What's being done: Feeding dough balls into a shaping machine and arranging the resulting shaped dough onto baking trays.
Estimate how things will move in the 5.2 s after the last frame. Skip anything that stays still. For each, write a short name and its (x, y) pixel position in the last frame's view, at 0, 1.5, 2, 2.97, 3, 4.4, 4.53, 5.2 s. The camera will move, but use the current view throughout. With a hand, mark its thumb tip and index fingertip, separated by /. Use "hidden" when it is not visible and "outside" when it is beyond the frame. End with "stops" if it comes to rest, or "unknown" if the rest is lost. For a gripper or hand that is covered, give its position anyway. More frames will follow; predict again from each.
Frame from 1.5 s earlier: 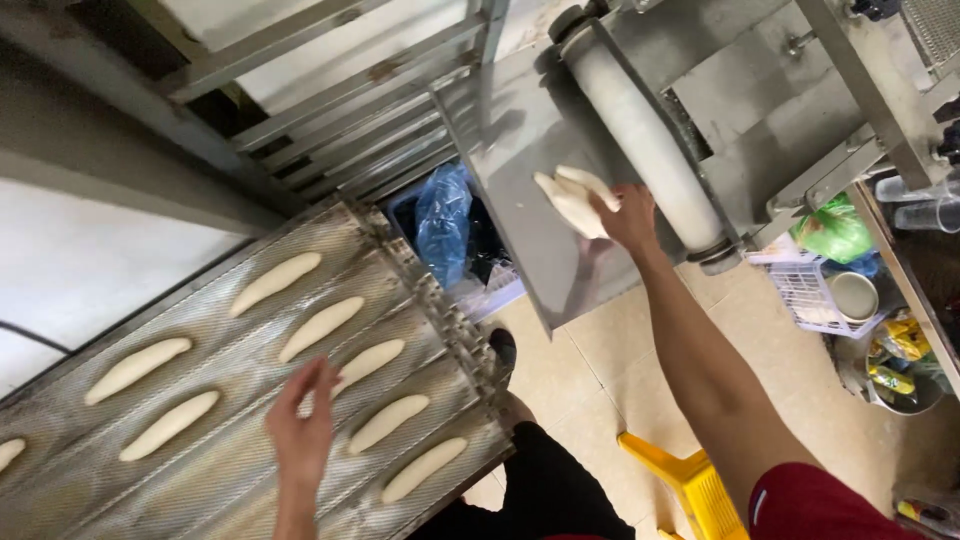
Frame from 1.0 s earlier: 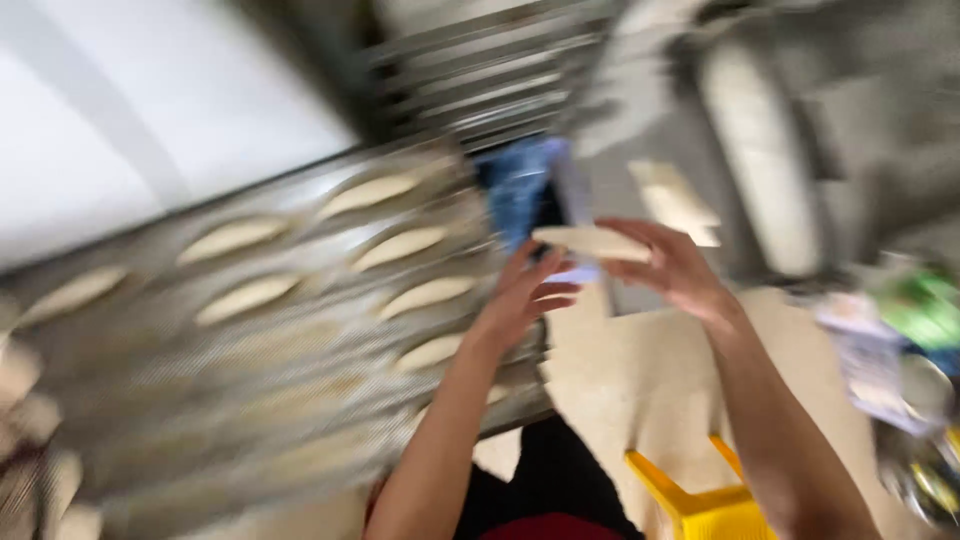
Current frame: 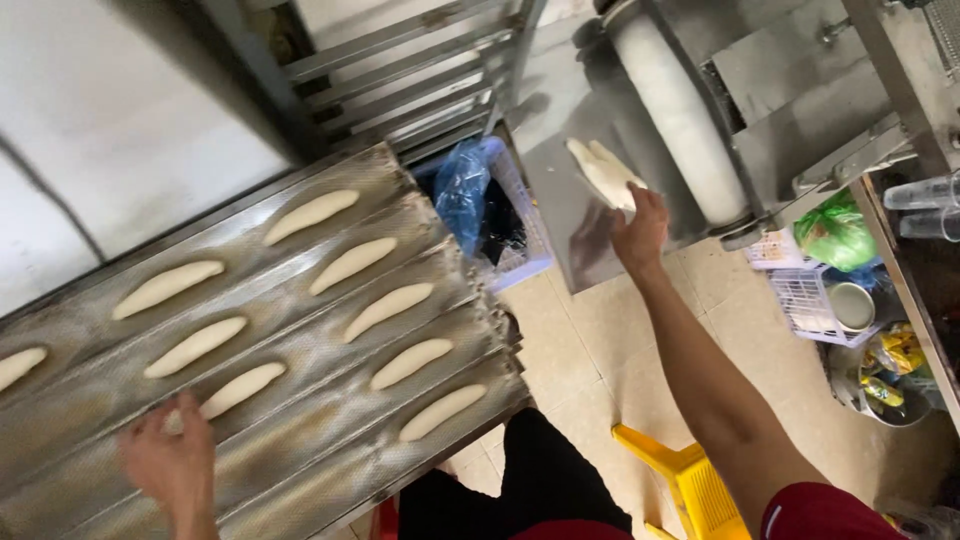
shaped dough roll: (618, 186) (282, 435) stops
shaped dough roll: (609, 168) (609, 168) (613, 167) (358, 469) (341, 488) outside stops
shaped dough roll: (593, 170) (593, 170) (593, 170) (593, 170) (593, 170) (361, 294) (230, 366) outside
left hand: (201, 394)/(183, 402) (231, 454)/(240, 450) (279, 413)/(265, 416) (350, 453)/(361, 445) (333, 465)/(347, 457) (269, 328)/(296, 307) (145, 390)/(167, 379) outside
right hand: (613, 211)/(623, 187) (285, 453)/(283, 432) (613, 174)/(626, 164) (388, 430)/(390, 425) (373, 455)/(373, 441) (333, 325)/(346, 321) (183, 413)/(182, 380) (159, 382)/(137, 361)

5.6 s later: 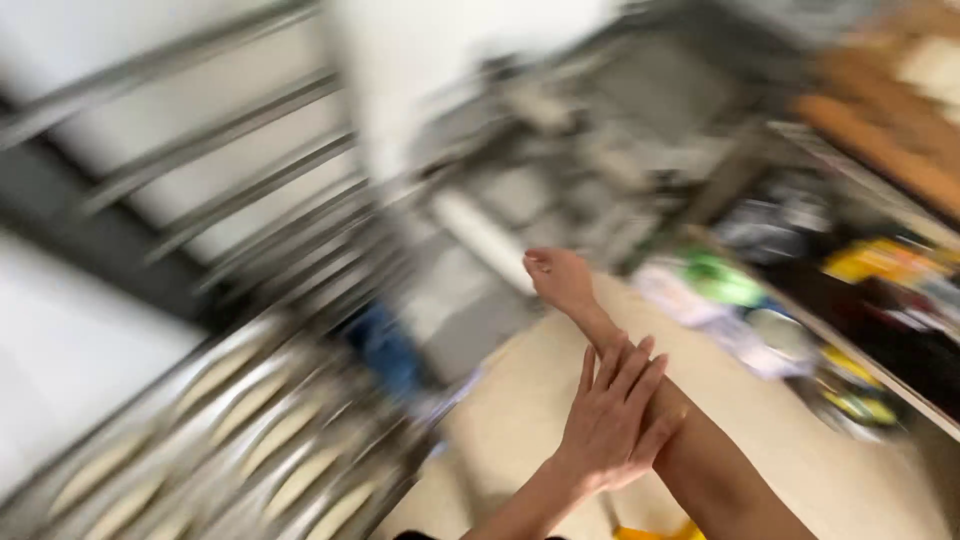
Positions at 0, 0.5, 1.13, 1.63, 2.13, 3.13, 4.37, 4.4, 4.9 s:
round dough ball: hidden hidden (949, 112) outside (920, 45) outside hidden hidden hidden
round dough ball: hidden (918, 58) (918, 58) (918, 58) (918, 58) (918, 58) (911, 63) (906, 68) (848, 52)
left hand: (671, 414)/(652, 358) (924, 292)/(927, 279) outside/(941, 129) outside outside outside (932, 26)/(907, 32) (933, 36)/(907, 40) (875, 50)/(867, 42)
right hand: (524, 260)/(523, 251) (943, 197)/(938, 197) outside outside outside outside outside outside outside

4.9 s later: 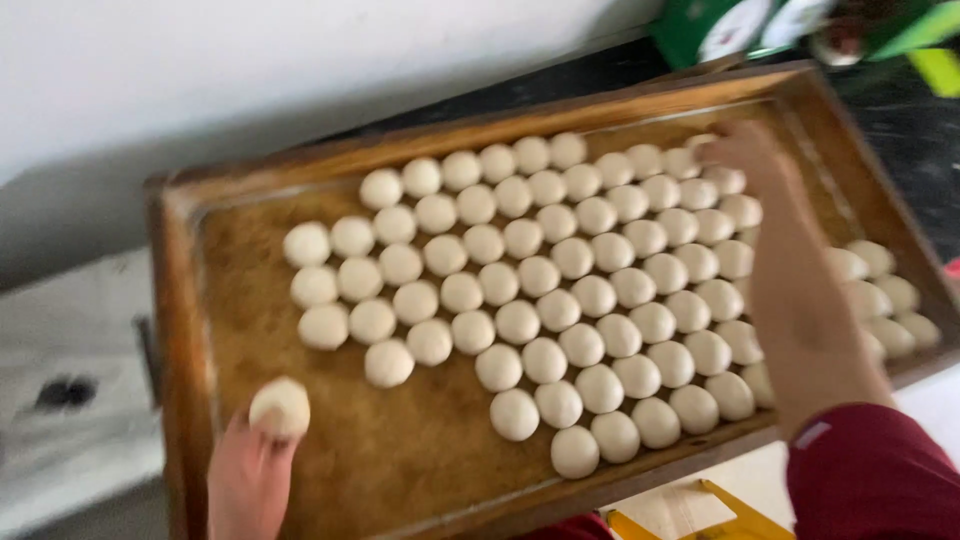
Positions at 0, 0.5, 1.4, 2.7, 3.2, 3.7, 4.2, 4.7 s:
round dough ball: (279, 408) (215, 447) (88, 525) hidden hidden hidden hidden hidden
round dough ball: (322, 326) (338, 315) outside hidden hidden hidden hidden hidden
round dough ball: (705, 150) (668, 118) hidden hidden hidden hidden hidden hidden
left hand: (303, 413)/(280, 391) (359, 322)/(341, 322) outside outside outside outside outside outside
right hand: (704, 151)/(725, 123) (617, 120)/(605, 106) outside (85, 418)/(62, 389) outside outside outside outside

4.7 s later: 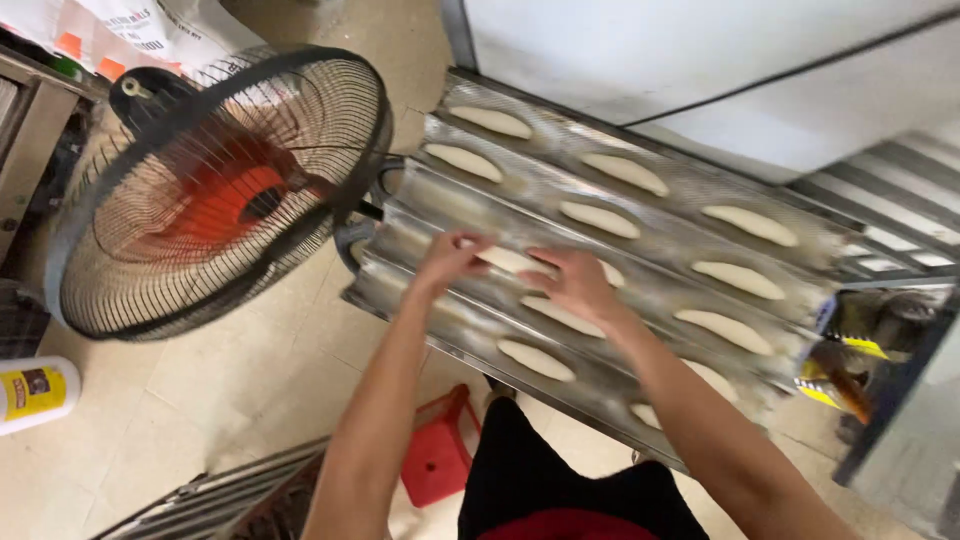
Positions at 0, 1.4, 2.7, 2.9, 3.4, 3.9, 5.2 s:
shaped dough roll: (510, 260) (449, 202) stops
shaped dough roll: hidden outside hidden hidden (422, 242) stops
shaped dough roll: hidden outside outside outside (945, 428) (421, 300) (395, 289)
perforated baguette tray: (585, 273) (585, 273) (585, 273) (585, 273) (585, 273) (585, 273) (603, 258)
left hand: (494, 236)/(490, 241) (853, 408)/(831, 401) unknown
right hand: (523, 275)/(526, 250) outside outside outside outside/(934, 428) (444, 323)/(449, 306) (799, 331)/(801, 291)

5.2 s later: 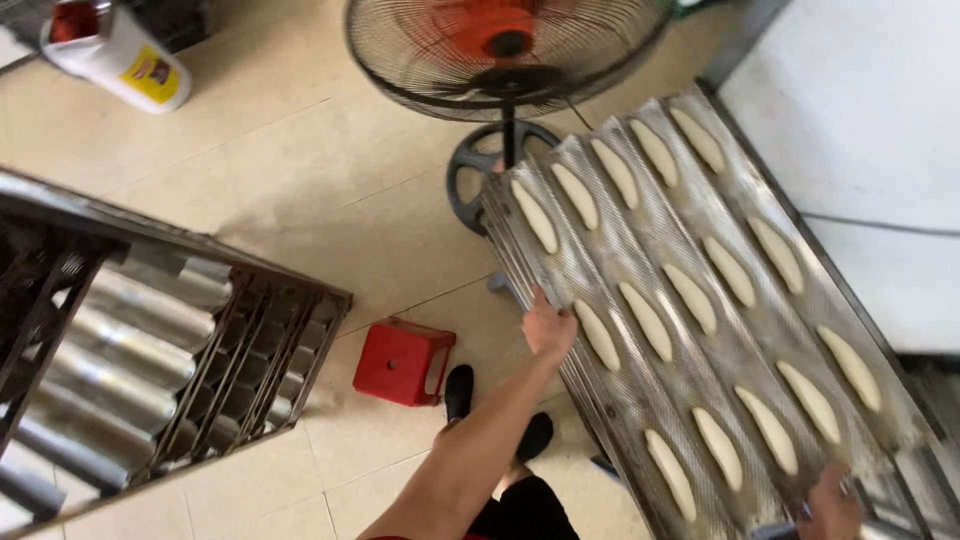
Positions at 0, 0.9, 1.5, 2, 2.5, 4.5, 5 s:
perforated baguette tray: (698, 307) (566, 212) (566, 212) (566, 212) (566, 212) hidden hidden
perforated baguette tray: hidden hidden hidden (127, 241) (161, 246) (685, 284) (685, 284)
left hand: (566, 309)/(530, 281) outside outside outside outside unknown
right hand: (802, 493)/(828, 464) outside outside outside (93, 284)/(98, 267) outside outside

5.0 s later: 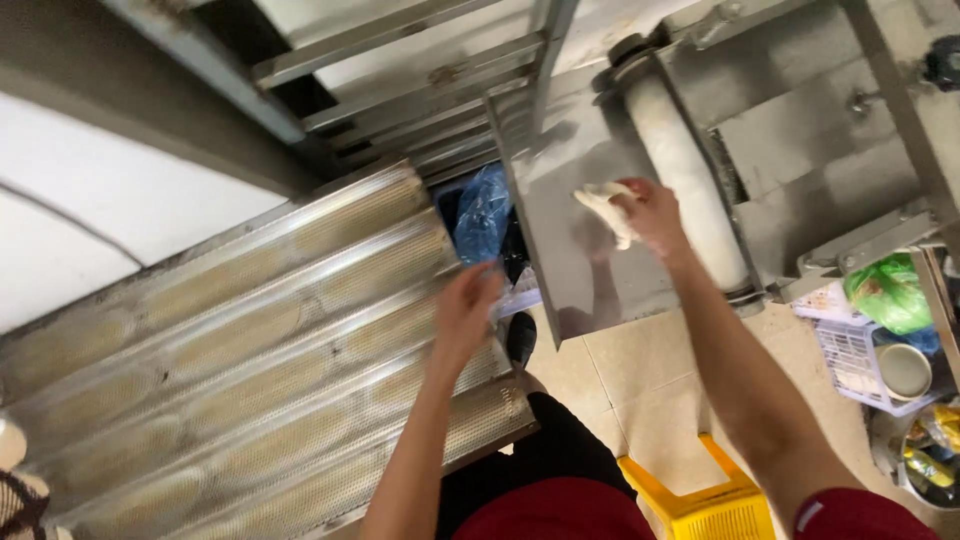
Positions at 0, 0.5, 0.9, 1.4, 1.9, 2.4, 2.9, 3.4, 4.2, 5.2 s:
shaped dough roll: (606, 197) (351, 224) (339, 221) (339, 221) (339, 221) (339, 221) (339, 221) (339, 221) (339, 221) hidden
shaped dough roll: hidden (610, 207) (610, 207) (623, 202) (440, 265) (375, 260) (376, 280) (376, 280) (376, 280) hidden
shaped dough roll: hidden (601, 212) (601, 212) (601, 212) (601, 212) (601, 212) (599, 208) (433, 313) hidden hidden
left hand: (498, 279)/(493, 264) (319, 231)/(323, 224) (303, 225)/(283, 232) (517, 239)/(512, 240) (417, 262)/(428, 258) (328, 269)/(313, 280) (355, 283)/(336, 286) (397, 318)/(403, 311) (717, 361)/(703, 348) outside
right hand: (614, 200)/(615, 185) (366, 236)/(357, 203) (503, 179)/(503, 160) (620, 210)/(645, 185) (459, 276)/(446, 246) (434, 252)/(422, 230) (616, 218)/(613, 207) (446, 324)/(426, 291) (902, 284)/(906, 275) outside

